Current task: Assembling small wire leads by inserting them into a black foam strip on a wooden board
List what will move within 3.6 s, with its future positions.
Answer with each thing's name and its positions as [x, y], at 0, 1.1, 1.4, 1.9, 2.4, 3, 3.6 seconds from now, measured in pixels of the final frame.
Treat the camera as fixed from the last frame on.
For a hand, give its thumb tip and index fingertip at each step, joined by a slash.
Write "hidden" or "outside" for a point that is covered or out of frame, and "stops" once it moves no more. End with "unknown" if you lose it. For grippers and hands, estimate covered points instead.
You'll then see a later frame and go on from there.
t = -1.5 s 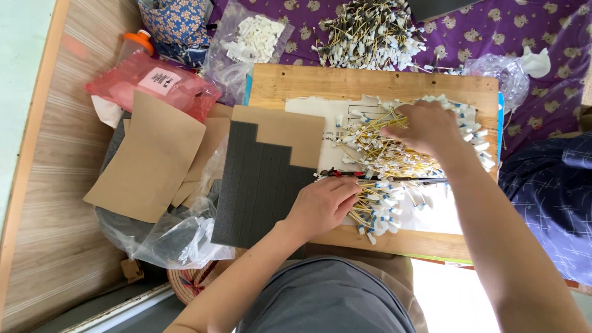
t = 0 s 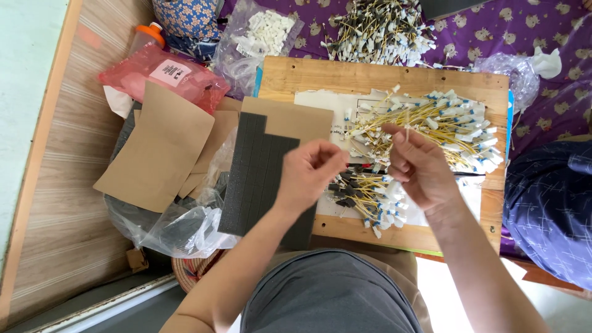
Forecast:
yellow wire lead with white connector: [407, 137] [370, 154] [371, 155] [373, 161] [371, 163] [378, 165] [376, 174]
small black foam piece: [253, 124] [253, 124] [253, 126] [353, 181] [354, 172] [359, 168] [361, 175]
left hand: [346, 159]/[346, 159] [265, 138]/[258, 127] [264, 137]/[251, 127] [346, 190]/[344, 180] [354, 178]/[350, 179] [348, 168]/[367, 186] [367, 183]/[362, 161]
right hand: [397, 138]/[384, 126] [356, 163]/[354, 158] [356, 164]/[355, 159] [362, 169]/[364, 166] [363, 172]/[362, 165] [372, 166]/[374, 164] [375, 181]/[376, 176]

